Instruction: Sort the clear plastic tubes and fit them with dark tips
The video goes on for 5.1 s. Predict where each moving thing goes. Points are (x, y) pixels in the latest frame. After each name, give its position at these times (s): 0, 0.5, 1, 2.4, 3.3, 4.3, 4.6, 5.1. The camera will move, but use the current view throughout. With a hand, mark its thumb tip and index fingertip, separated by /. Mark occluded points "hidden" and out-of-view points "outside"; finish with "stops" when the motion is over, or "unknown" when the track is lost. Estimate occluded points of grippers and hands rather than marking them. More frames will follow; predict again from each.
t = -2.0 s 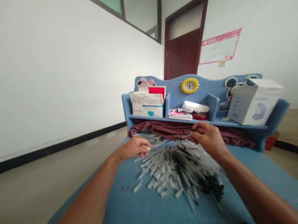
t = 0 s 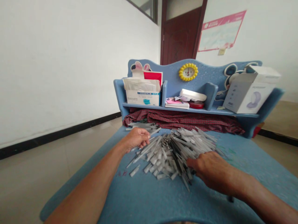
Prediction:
clear plastic tube: (152, 133) (153, 131) (145, 120) (153, 142) hidden hidden hidden hidden
left hand: (152, 138)/(150, 139) (157, 132)/(156, 133) (147, 119)/(150, 119) (151, 146)/(147, 147) (138, 137)/(141, 138) (163, 143)/(164, 143) stops
right hand: (202, 166)/(193, 169) (179, 154)/(182, 159) (144, 133)/(150, 147) (159, 147)/(162, 142) (179, 143)/(184, 151) (175, 136)/(181, 144) (177, 140)/(179, 139) (177, 141)/(178, 138)

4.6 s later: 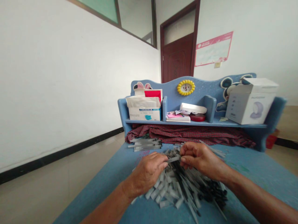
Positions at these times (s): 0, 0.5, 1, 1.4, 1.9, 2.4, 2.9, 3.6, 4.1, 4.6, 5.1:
clear plastic tube: (171, 160) (171, 158) (171, 159) (173, 161) (173, 164) (171, 163) (160, 157) (157, 158) (159, 155) (158, 149) (154, 151)
thin dark pen refill: hidden hidden hidden hidden hidden (179, 158) (181, 149) hidden hidden hidden hidden
left hand: (166, 163)/(169, 165) (166, 163)/(169, 164) (166, 163)/(169, 164) (167, 165)/(170, 169) (169, 167)/(170, 177) (169, 166)/(169, 172) (156, 162)/(157, 164) (158, 161)/(156, 166) (160, 159)/(157, 163) (159, 154)/(158, 157) (155, 148)/(155, 146)
right hand: (180, 159)/(183, 157) (181, 160)/(181, 156) (179, 156)/(183, 161) (182, 163)/(182, 157) (181, 161)/(185, 162) (186, 158)/(186, 158) (192, 149)/(194, 154) (179, 186)/(178, 194) (220, 192)/(222, 202) (214, 181)/(216, 189) (175, 182)/(179, 190)

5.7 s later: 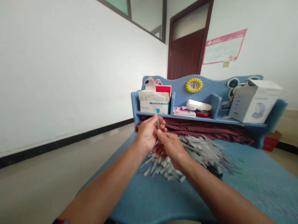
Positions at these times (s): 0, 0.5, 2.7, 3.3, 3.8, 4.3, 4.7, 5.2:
clear plastic tube: (158, 126) (149, 137) hidden hidden hidden hidden hidden hidden
clear plastic tube: hidden hidden hidden hidden (169, 134) (176, 141) (179, 145) (179, 144)
left hand: (158, 117)/(162, 119) (154, 133)/(152, 137) (152, 140)/(152, 139) (151, 140)/(151, 140) (166, 141)/(165, 144) (171, 150)/(170, 153) stops
right hand: (157, 128)/(158, 141) (155, 158)/(158, 160) (219, 198)/(223, 209) (213, 165)/(215, 170) (199, 148)/(202, 155) (188, 133)/(189, 140) (190, 137)/(194, 146) (191, 137)/(196, 146)

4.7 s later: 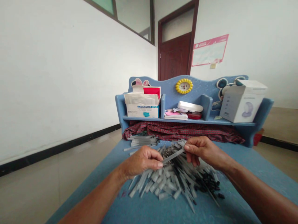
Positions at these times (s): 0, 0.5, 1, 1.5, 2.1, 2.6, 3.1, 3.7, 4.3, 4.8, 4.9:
clear plastic tube: (172, 157) (172, 156) (172, 155) (172, 156) (173, 159) (172, 161) (173, 161) (173, 162) (150, 143) (157, 144) (157, 144)
left hand: (164, 167)/(162, 170) (162, 165)/(161, 169) (162, 165)/(161, 167) (162, 165)/(162, 168) (160, 167)/(161, 172) (160, 167)/(161, 175) (163, 170)/(163, 176) (162, 172)/(162, 177) (147, 151)/(146, 154) (161, 152)/(162, 150) (162, 152)/(164, 150)
right hand: (183, 147)/(189, 157) (185, 147)/(191, 156) (184, 150)/(186, 150) (183, 145)/(189, 155) (188, 155)/(189, 154) (217, 177)/(212, 179) (208, 168)/(209, 173) (186, 155)/(188, 161) (199, 150)/(199, 157) (175, 172)/(181, 177) (172, 170)/(177, 173)

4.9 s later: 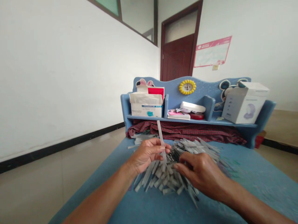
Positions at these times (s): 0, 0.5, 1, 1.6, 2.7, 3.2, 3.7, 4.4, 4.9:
clear plastic tube: (162, 141) (160, 134) (163, 129) hidden hidden hidden hidden hidden hidden
clear plastic tube: hidden hidden hidden hidden hidden hidden (158, 142) (178, 158) (179, 157)
left hand: (166, 149)/(168, 147) (161, 127)/(166, 133) (164, 119)/(164, 124) (160, 106)/(161, 112) (151, 145)/(148, 150) (144, 151)/(145, 153) (152, 148)/(153, 149) (169, 160)/(170, 163) (171, 159)/(172, 162)
right hand: (176, 165)/(181, 169) (156, 150)/(163, 158) (162, 134)/(167, 147) (198, 163)/(206, 175) (217, 184)/(216, 185) unknown

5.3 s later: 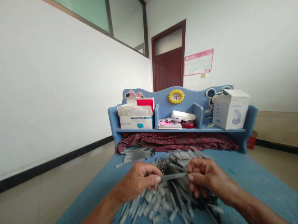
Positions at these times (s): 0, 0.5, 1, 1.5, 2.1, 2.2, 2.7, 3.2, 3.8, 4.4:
clear plastic tube: (171, 177) (171, 174) (170, 175) (171, 173) (171, 174) (163, 170) (151, 161) (150, 159) (158, 162) (150, 149)
left hand: (161, 179)/(161, 182) (160, 177)/(161, 181) (160, 177)/(161, 181) (160, 176)/(160, 182) (159, 177)/(160, 179) (152, 172)/(153, 174) (148, 165)/(147, 167) (149, 163)/(148, 164) (156, 165)/(154, 166) (152, 156)/(153, 154)
right hand: (186, 176)/(189, 176) (184, 173)/(186, 172) (185, 167)/(188, 178) (185, 171)/(188, 173) (188, 166)/(191, 164) (191, 161)/(194, 159) (189, 175)/(183, 175) (217, 188)/(217, 191) (211, 185)/(213, 193) (150, 167)/(152, 175)

